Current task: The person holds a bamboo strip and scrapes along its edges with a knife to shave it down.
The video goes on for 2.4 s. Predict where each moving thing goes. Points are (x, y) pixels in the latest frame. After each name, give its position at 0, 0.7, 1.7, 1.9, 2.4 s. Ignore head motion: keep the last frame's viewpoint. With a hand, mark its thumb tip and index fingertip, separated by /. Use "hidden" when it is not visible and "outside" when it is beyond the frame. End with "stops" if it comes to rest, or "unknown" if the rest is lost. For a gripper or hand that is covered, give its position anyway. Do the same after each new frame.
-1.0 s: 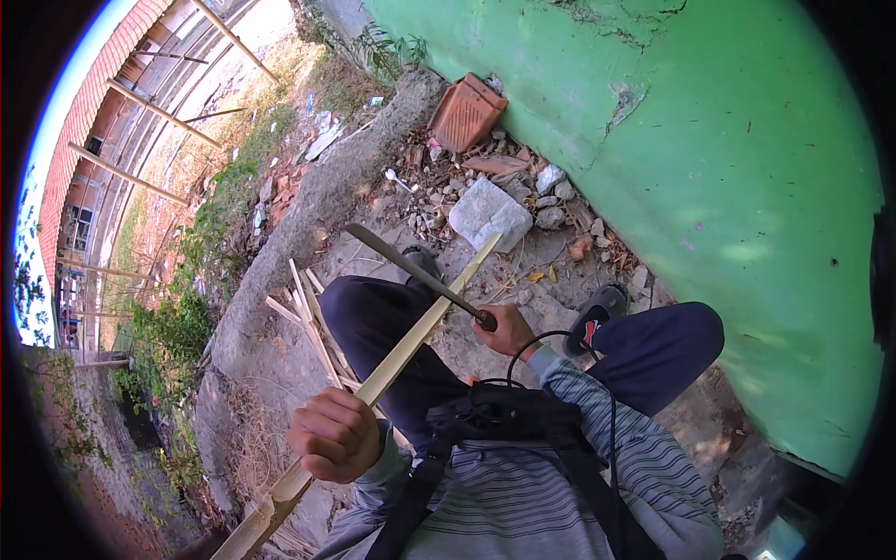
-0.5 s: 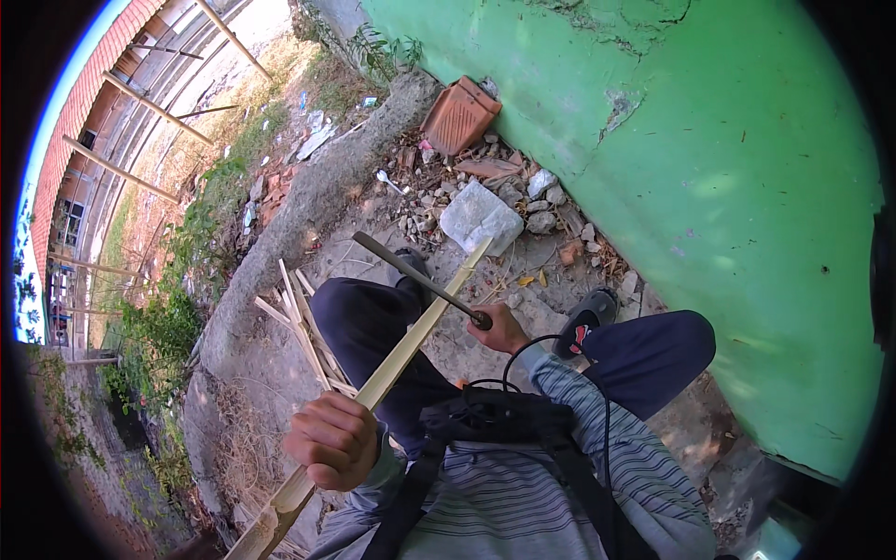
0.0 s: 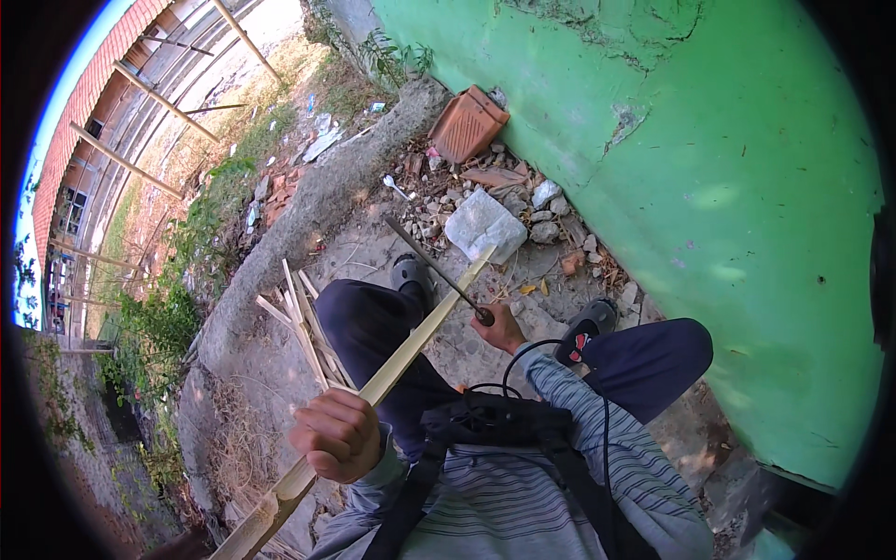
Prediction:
long pale bamboo strip: (372, 393) (366, 415) (302, 393) stops
long knife with dark handle: (438, 272) (480, 255) (462, 257) (463, 258) (456, 266)
left hand: (306, 462)/(339, 455) (342, 475)/(362, 457) (270, 394)/(309, 401) (263, 414)/(300, 414) (261, 406)/(305, 414)
right hand: (472, 320)/(482, 320) (495, 298)/(503, 301) (471, 307)/(479, 314) stops

